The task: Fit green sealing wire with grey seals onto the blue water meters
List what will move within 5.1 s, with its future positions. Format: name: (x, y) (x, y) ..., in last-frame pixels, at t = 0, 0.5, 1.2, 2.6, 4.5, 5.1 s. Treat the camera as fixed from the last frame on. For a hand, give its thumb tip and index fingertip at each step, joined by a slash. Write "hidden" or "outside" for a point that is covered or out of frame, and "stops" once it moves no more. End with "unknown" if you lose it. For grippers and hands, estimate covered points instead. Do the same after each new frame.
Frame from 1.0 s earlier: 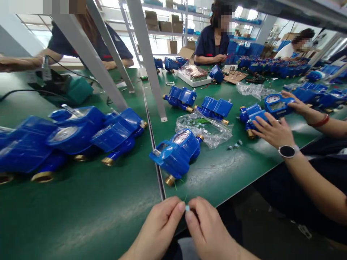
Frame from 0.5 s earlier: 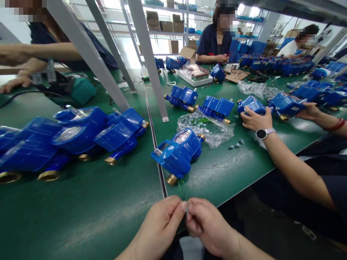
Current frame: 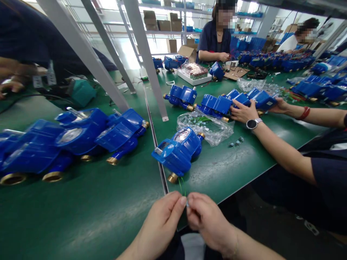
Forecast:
grey seal with green wire: (187, 202) (185, 202) (182, 194) (179, 184) hidden hidden
left hand: (186, 199)/(181, 217) (185, 195)/(180, 213) (182, 187)/(176, 205) (180, 178)/(176, 194) unknown
right hand: (189, 203)/(186, 217) (187, 201)/(184, 214) (185, 198)/(182, 202) (183, 189)/(183, 195) (197, 183)/(193, 180) (241, 128)/(243, 118)

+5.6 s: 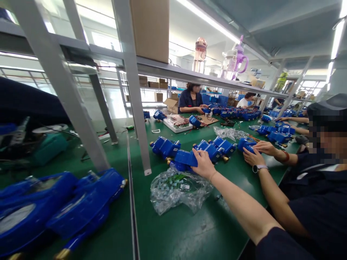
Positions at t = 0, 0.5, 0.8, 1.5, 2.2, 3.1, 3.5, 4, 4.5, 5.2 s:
blue water meter: (185, 160) (198, 165) (195, 238) (190, 215) (191, 220) stops
grey seal with green wire: hidden hidden hidden hidden hidden outside (203, 252) (200, 255) outside (200, 258)
clear plastic bag of seals and wires: (180, 190) (180, 190) (189, 171) (187, 174) stops
right hand: (193, 166)/(193, 149) (208, 176)/(220, 150) outside/(210, 248) (237, 211)/(239, 197) (259, 206)/(256, 212) outside (209, 251)/(205, 249) (206, 255)/(201, 254) stops

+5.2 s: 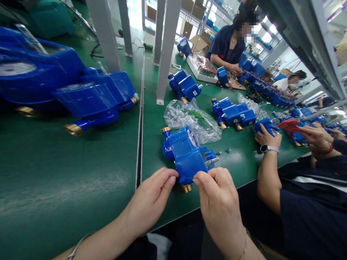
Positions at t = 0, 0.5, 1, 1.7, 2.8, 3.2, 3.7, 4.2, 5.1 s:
grey seal with green wire: (191, 181) (181, 182) (168, 205) (210, 215) (207, 217) (204, 215) (197, 211) (198, 216) (181, 218)
left hand: (175, 179)/(181, 179) (179, 181)/(183, 180) (150, 227)/(143, 252) (194, 215)/(196, 224) (198, 215)/(199, 230) (193, 218)/(203, 206) (194, 208)/(199, 210) (196, 215)/(203, 218) (181, 209)/(168, 235)
right hand: (200, 183)/(195, 180) (190, 185)/(184, 180) (204, 206)/(200, 196) (216, 206)/(210, 207) (213, 215)/(207, 211) (211, 223)/(205, 204) (197, 221)/(196, 211) (198, 214)/(199, 230) (180, 230)/(175, 227)

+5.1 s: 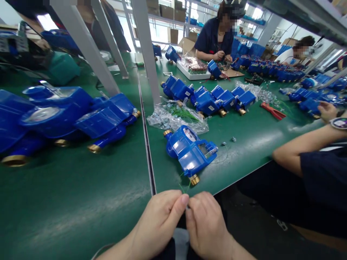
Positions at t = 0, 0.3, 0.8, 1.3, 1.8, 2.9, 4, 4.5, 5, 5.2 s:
grey seal with green wire: (187, 204) (187, 204) (188, 202) (189, 201) (188, 196) (187, 184) (208, 176) (208, 174) (208, 172) (207, 169)
left hand: (185, 197)/(178, 219) (186, 194)/(181, 215) (188, 191)/(181, 213) (189, 190)/(183, 212) (189, 184)/(184, 205) (189, 175)/(189, 192) (210, 163)/(202, 182) (210, 163)/(206, 180) (209, 159)/(202, 177) (205, 159)/(202, 180)
right hand: (188, 215)/(184, 213) (188, 206)/(185, 215) (188, 211)/(185, 215) (189, 205)/(187, 215) (189, 202)/(188, 196) (188, 192)/(187, 188) (211, 183)/(209, 177) (213, 175)/(207, 182) (209, 176)/(211, 181) (213, 172)/(211, 179)

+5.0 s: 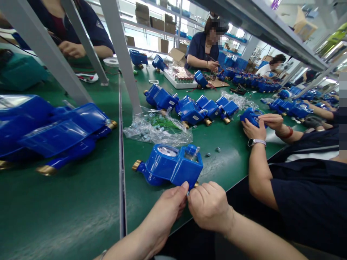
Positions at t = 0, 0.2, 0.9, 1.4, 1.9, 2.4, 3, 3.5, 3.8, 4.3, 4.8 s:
blue water meter: (171, 165) (171, 165) (148, 187) (139, 183) (139, 188) stops
grey seal with green wire: (218, 149) (218, 149) (218, 149) (218, 149) (214, 210) hidden hidden hidden hidden hidden hidden
left hand: (189, 179)/(181, 200) (185, 179)/(182, 204) (124, 180)/(129, 168) (125, 169)/(133, 160) (76, 240)/(99, 216) (156, 234)/(170, 225) (150, 235)/(165, 229) (150, 232)/(160, 245) (152, 231)/(165, 237) (151, 233)/(163, 237) outside
right hand: (189, 198)/(192, 203) (194, 192)/(192, 201) (163, 222)/(181, 189) (212, 167)/(224, 155) (213, 184)/(209, 176) (169, 234)/(161, 233) (153, 245)/(149, 232) outside/(143, 240) outside/(146, 238) (143, 255)/(143, 239) (179, 225)/(167, 210)

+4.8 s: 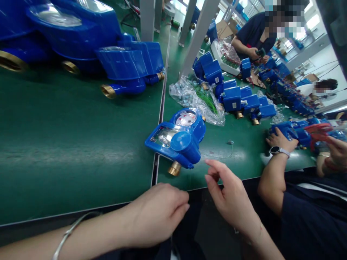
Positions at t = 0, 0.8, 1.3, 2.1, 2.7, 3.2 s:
grey seal with green wire: hidden (204, 195) (213, 195) (203, 167) (214, 174) (211, 179)
left hand: (188, 205)/(178, 219) (197, 197)/(196, 202) (203, 194)/(222, 172) (186, 164)/(197, 169) (191, 176)/(193, 190) (192, 179)/(189, 194)
right hand: (211, 180)/(205, 165) (232, 201)/(224, 192) (201, 203)/(209, 189) (205, 173)/(203, 155) (226, 185)/(218, 172) (215, 200)/(214, 178)

